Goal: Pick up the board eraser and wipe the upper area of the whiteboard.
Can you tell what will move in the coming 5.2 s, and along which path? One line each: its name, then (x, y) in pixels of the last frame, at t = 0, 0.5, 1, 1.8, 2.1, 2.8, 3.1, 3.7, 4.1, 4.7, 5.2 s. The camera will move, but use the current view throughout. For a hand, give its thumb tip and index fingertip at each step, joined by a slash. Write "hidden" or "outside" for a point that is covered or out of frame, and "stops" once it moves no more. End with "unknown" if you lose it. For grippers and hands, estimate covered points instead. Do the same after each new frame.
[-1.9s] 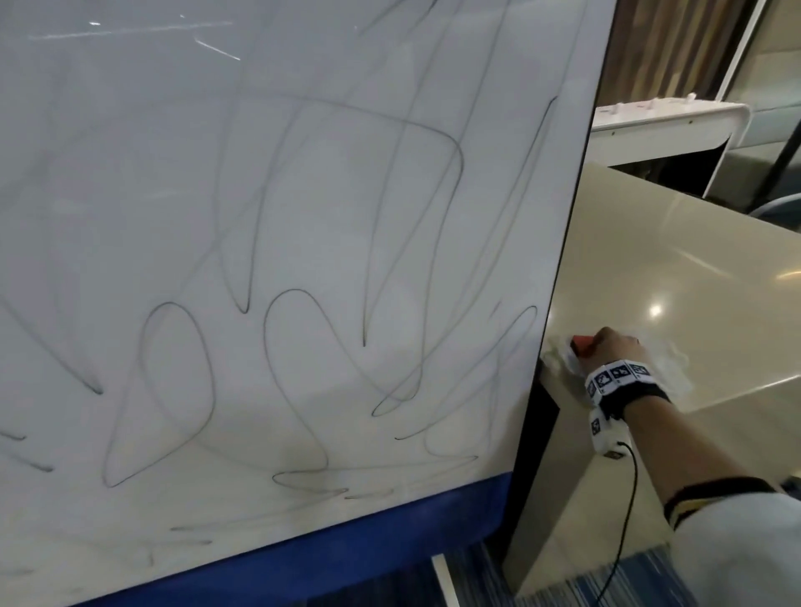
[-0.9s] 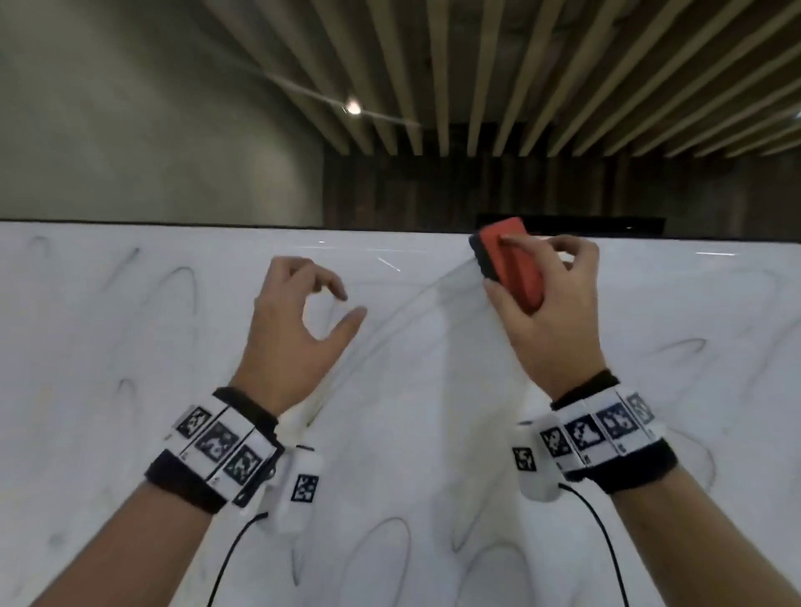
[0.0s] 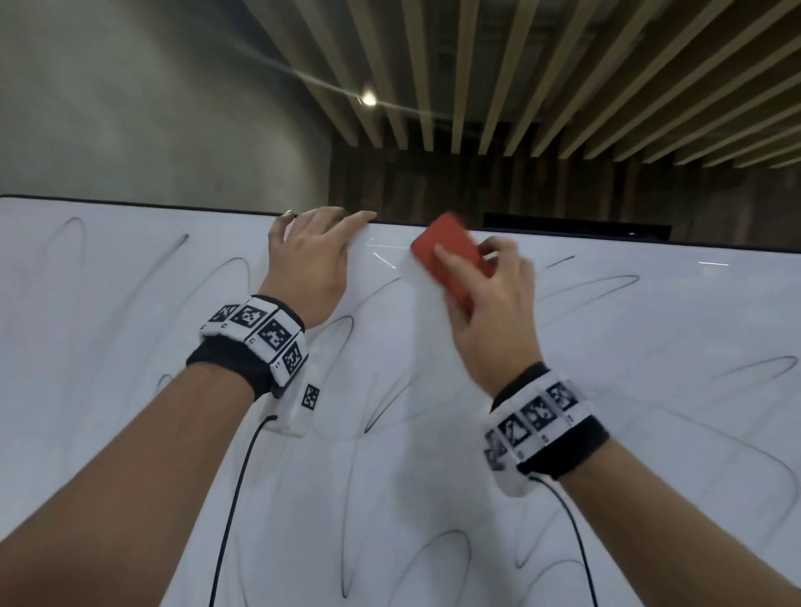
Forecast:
red board eraser: (453, 259) (392, 336) (390, 388) (615, 254) (488, 399) (683, 276) (601, 324) (730, 315) (799, 339) (783, 370) (720, 400)
left hand: (336, 244)/(364, 212) (348, 249)/(363, 213) (347, 253)/(362, 212) (435, 261)/(445, 219) (441, 270)/(448, 221) (430, 265)/(446, 219) (434, 267)/(445, 220) (515, 281)/(500, 217) (572, 328)/(561, 265) stops
right hand: (450, 291)/(437, 258) (413, 362)/(385, 337) (412, 404)/(382, 381) (602, 285)/(610, 235) (503, 411)/(476, 393) (655, 303)/(680, 257) (604, 354)/(597, 314) (702, 343)/(725, 299) (771, 359)/(794, 317) (758, 393)/(788, 350) (716, 427)/(727, 383)

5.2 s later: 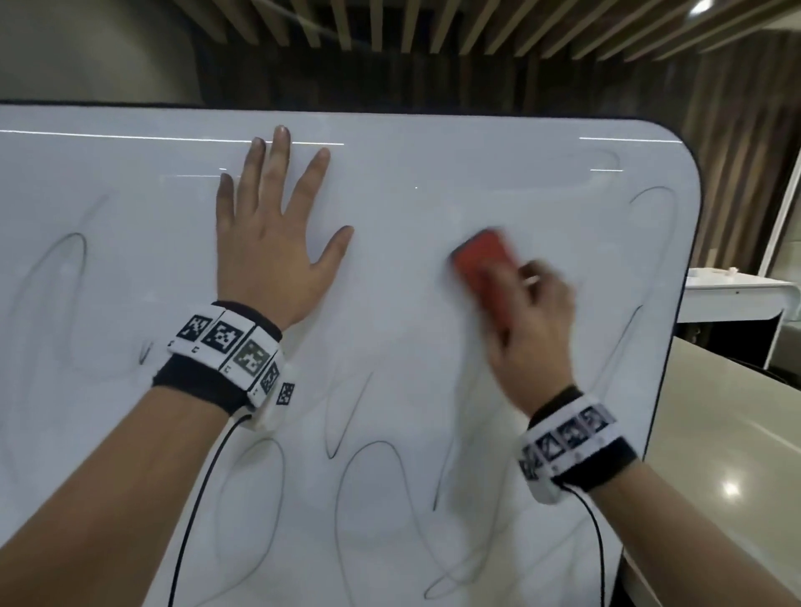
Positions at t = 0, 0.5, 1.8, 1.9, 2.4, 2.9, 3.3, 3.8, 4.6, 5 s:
red board eraser: (491, 278) (657, 235) (539, 217) (667, 210) (680, 215) (639, 240) (614, 257) (616, 288) (631, 293) (663, 385)
left hand: (342, 223)/(313, 150) (403, 241)/(390, 177) (410, 243)/(391, 178) (407, 245)/(391, 178) (408, 247)/(391, 180) (405, 257)/(390, 190) (403, 273)/(387, 208) (401, 287)/(384, 225) (435, 312)/(428, 251) (460, 341)/(471, 281)
right hand: (488, 303)/(495, 260) (627, 245)/(674, 211) (540, 249)/(541, 203) (637, 223)/(679, 182) (647, 230)/(692, 189) (606, 261)/(638, 221) (591, 282)/(612, 241) (589, 309)/(615, 273) (601, 309)/(635, 272) (640, 390)/(687, 375)

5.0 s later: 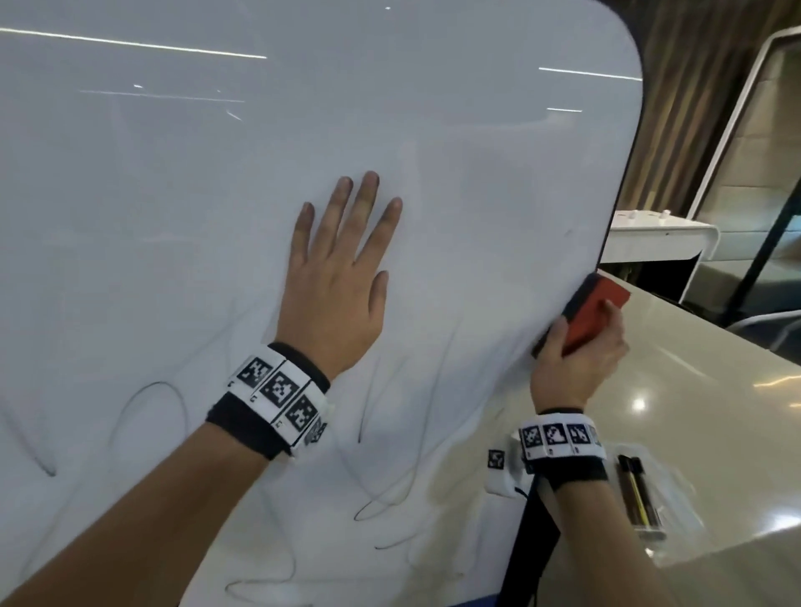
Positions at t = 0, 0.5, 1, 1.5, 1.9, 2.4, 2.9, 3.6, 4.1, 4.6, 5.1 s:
red board eraser: (584, 314) (556, 323) (487, 262) (434, 316) (434, 342) (360, 328) (258, 329) (236, 354) (100, 265) (1, 289) (53, 427)
left hand: (378, 270)/(387, 198) (379, 272)/(388, 200) (377, 270)/(388, 200) (375, 276)/(392, 204) (287, 262)/(286, 191) (119, 232)/(35, 147) (117, 232)/(39, 154) (109, 244)/(38, 163) outside outside outside
right hand: (563, 320)/(608, 304) (531, 330)/(574, 315) (479, 285)/(501, 246) (419, 335)/(439, 301) (401, 352)/(449, 330) (326, 343)/(361, 310) (251, 352)/(250, 313) (249, 381)/(226, 351) (131, 291)/(81, 260) (53, 309)/outside (108, 427)/(47, 427)

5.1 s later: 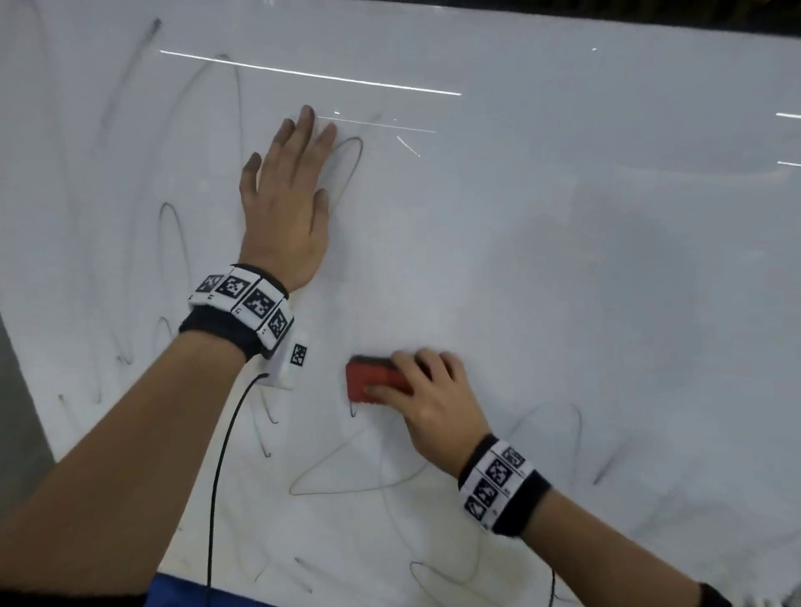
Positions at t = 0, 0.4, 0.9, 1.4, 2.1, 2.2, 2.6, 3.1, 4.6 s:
red board eraser: (382, 380) (410, 250) (497, 309) (474, 375) (395, 506) (384, 461) (383, 516) (445, 466) (662, 470)
left hand: (313, 195)/(323, 125) (319, 192)/(323, 126) (387, 225)/(345, 145) (425, 282)/(416, 223) (428, 290)/(414, 228) (419, 293)/(412, 229) (414, 297)/(408, 232) (487, 306)/(482, 254) (569, 378)/(594, 331)
right hand: (414, 393)/(379, 380) (422, 283)/(401, 250) (496, 335)/(492, 300) (476, 396)/(464, 373) (429, 527)/(393, 512) (413, 481)/(382, 469) (414, 537)/(385, 525) (470, 486)/(448, 467) (634, 481)/(660, 466)

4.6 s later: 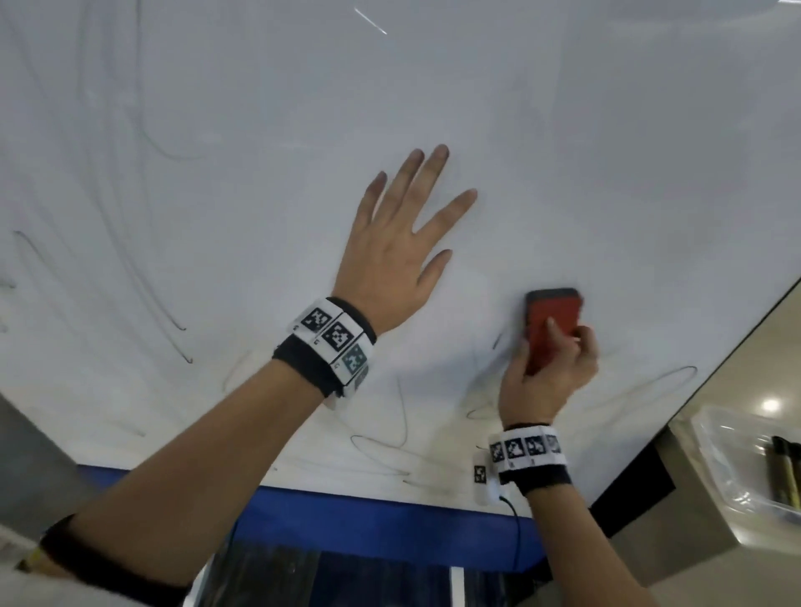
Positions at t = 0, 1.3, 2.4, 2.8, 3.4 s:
red board eraser: (551, 327) (693, 380) (625, 416) (592, 462) (574, 430)
left hand: (441, 243)/(462, 188) (448, 240)/(462, 190) (449, 275)/(443, 222) (451, 277)/(444, 224) (452, 283)/(443, 230)
right hand: (527, 340)/(548, 323) (664, 369)/(711, 372) (621, 403)/(652, 422) (589, 445)/(612, 464) (566, 418)/(595, 433)

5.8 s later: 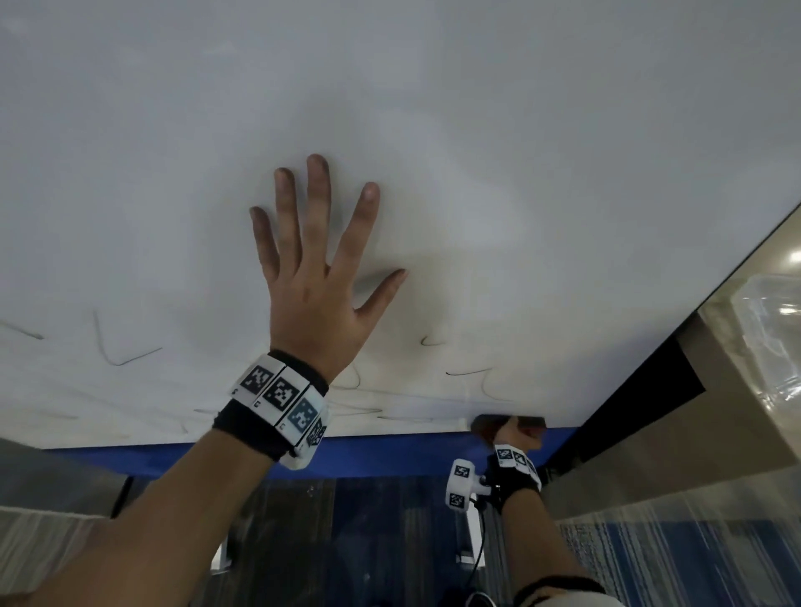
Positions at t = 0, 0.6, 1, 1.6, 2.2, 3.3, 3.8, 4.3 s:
red board eraser: (508, 426) (518, 400) (491, 404) (458, 375) (474, 405) (397, 407) (339, 391) (322, 362)
left hand: (400, 262)/(358, 190) (394, 267)/(357, 190) (351, 280)/(343, 204) (284, 251)/(245, 170) (292, 256)/(252, 182) (299, 258)/(258, 198) (283, 271)/(258, 205) (196, 282)/(141, 213)
right hand: (524, 415)/(534, 427) (520, 392)/(544, 407) (501, 393)/(513, 413) (444, 366)/(480, 366) (462, 402)/(491, 403) (389, 412)/(410, 415) (330, 399)/(357, 403) (310, 365)/(337, 372)

